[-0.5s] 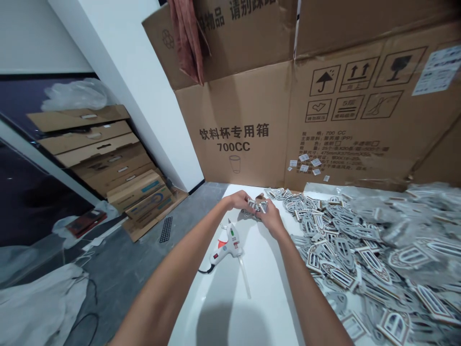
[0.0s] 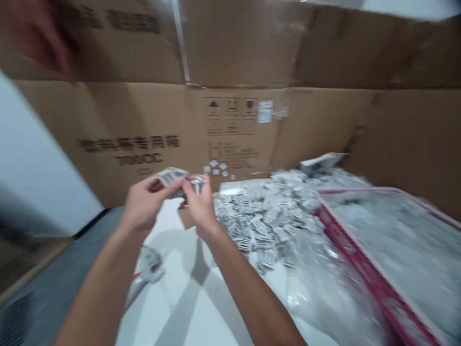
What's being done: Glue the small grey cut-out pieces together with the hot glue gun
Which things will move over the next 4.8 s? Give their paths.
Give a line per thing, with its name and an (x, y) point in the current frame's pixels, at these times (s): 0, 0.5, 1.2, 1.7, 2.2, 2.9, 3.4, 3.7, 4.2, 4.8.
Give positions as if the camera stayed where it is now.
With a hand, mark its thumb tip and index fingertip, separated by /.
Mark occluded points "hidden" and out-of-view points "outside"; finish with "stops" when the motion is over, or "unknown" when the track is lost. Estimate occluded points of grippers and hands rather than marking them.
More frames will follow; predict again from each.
bunch of grey cut-out pieces: (181, 181) (321, 175) outside outside outside outside outside outside (421, 227) (414, 225)
crumpled clear plastic sheeting: (403, 255) (403, 255) (403, 255) (376, 306) (369, 304) (360, 301) (360, 301) (358, 288) (350, 281) (350, 280)
left hand: (187, 179)/(182, 177) (320, 159)/(323, 166) (361, 250)/(336, 243) outside unknown
right hand: (183, 179)/(191, 179) (297, 165)/(299, 164) outside outside outside outside/(448, 250) outside outside/(447, 252) (411, 230)/(393, 218) (404, 228)/(386, 217)

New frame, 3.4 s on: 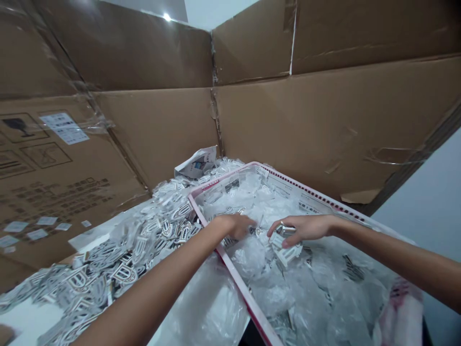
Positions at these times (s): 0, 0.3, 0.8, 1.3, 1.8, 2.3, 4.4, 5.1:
bunch of grey cut-out pieces: (285, 243) (284, 215) (250, 206) (246, 207) (238, 214) (246, 201) (266, 188) (293, 207)
crumpled clear plastic sheeting: (277, 259) (274, 250) (269, 248) (269, 246) (267, 248) (268, 247) (274, 243) (275, 244)
left hand: (243, 234)/(254, 225) (227, 215)/(228, 210) (219, 222)/(226, 214) (223, 219)/(232, 218) (223, 207)/(228, 205) (230, 202)/(232, 190) (239, 211)/(245, 201) (268, 212)/(270, 207)
right hand: (288, 247)/(271, 237) (279, 223)/(272, 213) (248, 211)/(244, 202) (244, 211)/(240, 204) (235, 220)/(227, 211) (243, 203)/(239, 197) (260, 194)/(261, 187) (291, 213)/(286, 207)

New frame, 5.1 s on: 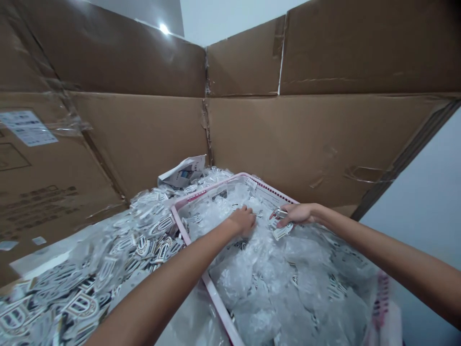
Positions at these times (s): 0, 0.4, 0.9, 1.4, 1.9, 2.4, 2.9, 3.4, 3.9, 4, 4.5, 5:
bunch of grey cut-out pieces: (281, 223) (299, 226) (330, 234) (337, 249) (341, 250) (327, 234) (353, 255) (353, 245) (359, 217) (359, 217) (363, 224) (353, 210)
crumpled clear plastic sheeting: (263, 259) (267, 264) (268, 266) (274, 267) (276, 274) (279, 278) (283, 283) (285, 297) (295, 283) (295, 283) (281, 258) hidden
left hand: (256, 227)/(257, 222) (264, 217)/(263, 211) (265, 224)/(267, 217) (282, 249)/(283, 235) (280, 253)/(267, 239) unknown
right hand: (279, 230)/(274, 222) (297, 235)/(287, 228) (330, 244)/(310, 237) (338, 256)/(316, 246) (345, 261)/(322, 250) (327, 246)/(307, 230) (361, 272)/(337, 258) (360, 256)/(328, 244) (360, 224)/(329, 210) (361, 224)/(332, 210) (365, 231)/(336, 216) (354, 216)/(332, 201)

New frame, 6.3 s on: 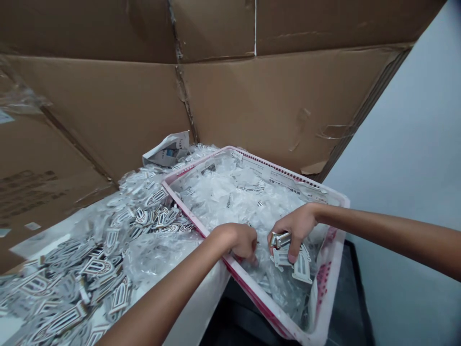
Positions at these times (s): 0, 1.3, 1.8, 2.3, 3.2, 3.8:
bunch of grey cut-out pieces: (290, 255) (255, 212) (273, 233) (269, 214) (264, 191) (249, 177)
crumpled clear plastic sheeting: (256, 219) (257, 238) (250, 233) (264, 243) (258, 224) hidden
left hand: (255, 264)/(252, 255) (239, 239)/(243, 243) (227, 236)/(228, 216) (255, 266)/(248, 255) (239, 191)/(242, 189) unknown
right hand: (298, 269)/(279, 260) (253, 219)/(247, 215) (278, 242)/(257, 239) unknown

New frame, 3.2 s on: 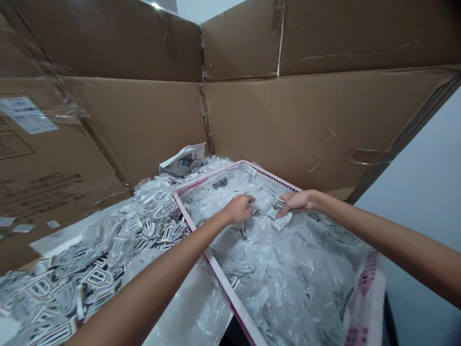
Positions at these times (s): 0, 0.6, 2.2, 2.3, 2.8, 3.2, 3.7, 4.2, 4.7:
bunch of grey cut-out pieces: (279, 213) (264, 195) (241, 224) (240, 228) (251, 204) (287, 298) (273, 237) (268, 242) (272, 253)
crumpled clear plastic sheeting: (270, 250) hidden (267, 258) (267, 257) (267, 249) (268, 279) (268, 279) (268, 279) (276, 285)
right hand: (278, 219)/(274, 214) (260, 200)/(257, 191) (240, 232)/(227, 223) (238, 237)/(231, 231) (243, 213)/(245, 205) (281, 299)/(266, 286) (265, 243)/(270, 243) (270, 251)/(266, 242) (276, 272)/(269, 259)

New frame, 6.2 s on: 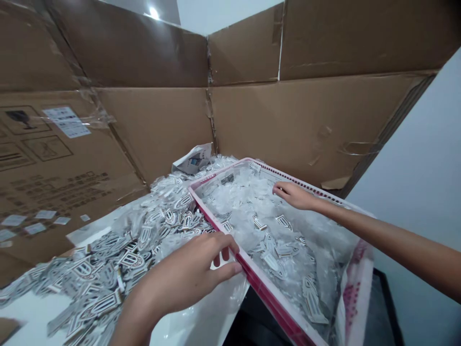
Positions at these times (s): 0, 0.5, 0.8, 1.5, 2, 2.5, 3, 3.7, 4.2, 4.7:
single grey arched cut-out piece: (260, 224) (260, 224) (252, 225) (246, 213) (258, 221) (274, 230) (270, 193) (263, 197) (248, 207) (239, 193)
crumpled clear plastic sheeting: (274, 235) (274, 235) (274, 235) (274, 235) (274, 235) (260, 227) (268, 227) (268, 229) (266, 230) (265, 232)
left hand: (243, 263)/(240, 261) (209, 329)/(212, 307) outside/(197, 335) outside/(195, 325) (240, 222)/(240, 222) (249, 219)/(248, 217) (245, 227)/(239, 220) (225, 213)/(227, 212) (237, 202)/(238, 203) (236, 188)/(229, 190)
right hand: (272, 191)/(274, 198) (265, 205)/(262, 204) (257, 227)/(259, 222) (248, 214)/(254, 217) (258, 220)/(267, 223) (273, 233)/(283, 234) (265, 194)/(271, 198) (262, 201)/(267, 202) (247, 213)/(252, 215) (238, 197)/(238, 204)

